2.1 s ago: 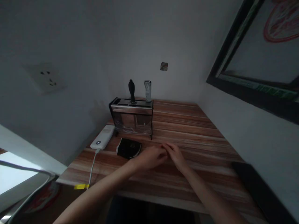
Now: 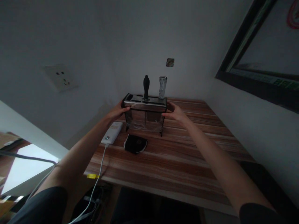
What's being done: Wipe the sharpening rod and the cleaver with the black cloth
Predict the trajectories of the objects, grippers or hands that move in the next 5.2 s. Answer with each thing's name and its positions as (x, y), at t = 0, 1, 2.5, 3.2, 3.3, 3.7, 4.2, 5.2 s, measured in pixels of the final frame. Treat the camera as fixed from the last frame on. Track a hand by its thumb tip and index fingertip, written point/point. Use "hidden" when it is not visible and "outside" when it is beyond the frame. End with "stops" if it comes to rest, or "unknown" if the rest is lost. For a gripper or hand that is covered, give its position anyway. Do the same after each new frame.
steel and clear plastic knife holder: (145, 114) (176, 118) stops
black cloth with white edging: (135, 144) (135, 144) (135, 144) (136, 145) (135, 145) (136, 147) (159, 156) (171, 159)
black-handled sharpening rod: (146, 98) (179, 102) stops
cleaver with wrapped silver handle: (162, 95) (196, 99) stops
left hand: (131, 109)/(132, 105) (162, 114)/(159, 101) (142, 123)/(143, 121) (132, 139)/(135, 137) (132, 140)/(135, 136) (135, 141)/(137, 139) (153, 146)/(156, 144) (168, 150)/(173, 148)
right hand: (162, 115)/(163, 102) (196, 121)/(196, 107) (200, 130)/(201, 125) (145, 143)/(145, 139) (143, 143)/(145, 139) (146, 146)/(146, 142) (165, 149)/(165, 144) (176, 150)/(174, 147)

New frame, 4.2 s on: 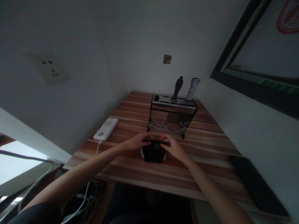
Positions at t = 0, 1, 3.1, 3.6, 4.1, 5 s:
black cloth with white edging: (154, 152) (166, 154) (164, 151) (164, 151) (164, 151) (165, 143)
black-handled sharpening rod: (174, 99) (174, 99) hidden (181, 78) (182, 47) (188, 132)
left hand: (149, 142)/(151, 140) (163, 146)/(168, 144) unknown
right hand: (160, 144)/(160, 140) (171, 145)/(169, 143) (172, 146)/(171, 143) (172, 146)/(170, 143) (172, 146)/(170, 143) (173, 145)/(173, 144)

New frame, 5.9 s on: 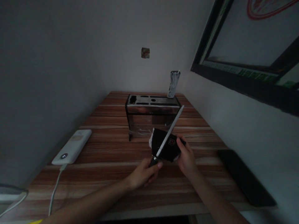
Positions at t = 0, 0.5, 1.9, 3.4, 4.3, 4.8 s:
black cloth with white edging: (164, 145) (165, 149) (164, 147) (161, 149) (165, 150) (171, 146)
black-handled sharpening rod: (164, 141) (164, 141) (169, 143) (167, 142) (171, 142) (176, 141)
left hand: (163, 162)/(154, 176) (163, 164)/(154, 176) (164, 166)/(159, 174) (163, 167)/(157, 177) (165, 169)/(161, 174) (164, 164)/(157, 172)
right hand: (177, 139)/(177, 138) (178, 141)/(171, 141) (163, 156)/(162, 146) (167, 162)/(164, 148) (161, 154)/(163, 148) (166, 149)/(167, 145)

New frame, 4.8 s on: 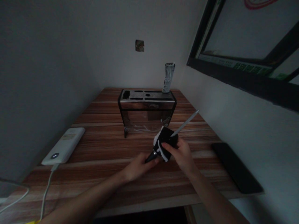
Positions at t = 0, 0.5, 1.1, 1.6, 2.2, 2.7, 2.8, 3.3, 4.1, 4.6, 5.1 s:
black cloth with white edging: (166, 142) (186, 132) (194, 128) (164, 141) (160, 142) (170, 136) (173, 133) (196, 121) (188, 123) (172, 134) (161, 143)
black-handled sharpening rod: (172, 136) (173, 141) (173, 143) (169, 134) (167, 134) (170, 135) (170, 136) (173, 140) (170, 139) (166, 140) (168, 136)
right hand: (162, 145)/(163, 141) (185, 130)/(185, 127) (195, 125)/(194, 122) (158, 145)/(162, 139) (154, 147)/(157, 137) (164, 137)/(166, 131) (167, 135)/(170, 129) (193, 117)/(194, 114) (187, 119)/(188, 117) (166, 134)/(168, 131) (154, 149)/(158, 141)

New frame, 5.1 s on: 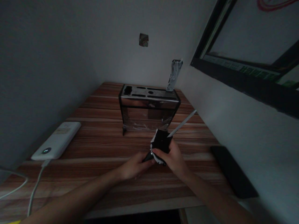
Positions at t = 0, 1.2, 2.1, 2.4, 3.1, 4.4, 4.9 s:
black cloth with white edging: (161, 144) (177, 134) (200, 123) (185, 129) (160, 143) (177, 132) (202, 123)
black-handled sharpening rod: (169, 136) (167, 141) (172, 142) (170, 140) (168, 135) (169, 138) (173, 141)
right hand: (153, 150)/(158, 141) (171, 135)/(173, 129) (201, 118)/(201, 116) (184, 125)/(183, 124) (152, 149)/(157, 140) (174, 132)/(174, 129) (203, 118)/(203, 115)

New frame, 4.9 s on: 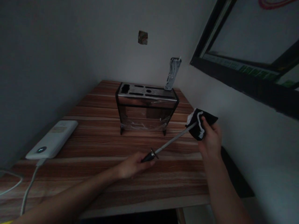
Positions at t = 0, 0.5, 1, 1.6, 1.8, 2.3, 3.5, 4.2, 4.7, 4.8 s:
black cloth with white edging: (200, 123) (200, 122) (180, 129) (163, 140) (159, 143) (160, 142) (202, 123) (172, 133) (157, 144) (157, 144)
black-handled sharpening rod: (171, 141) (171, 141) (167, 139) (170, 132) (167, 135) (169, 135) (172, 142) (165, 139) (167, 136) (167, 136)
right hand: (201, 117)/(202, 115) (200, 117)/(200, 114) (177, 126)/(178, 124) (155, 145)/(158, 138) (151, 149)/(155, 140) (153, 147)/(156, 140) (201, 118)/(202, 115) (169, 133)/(170, 130) (150, 149)/(153, 144) (150, 149)/(154, 144)

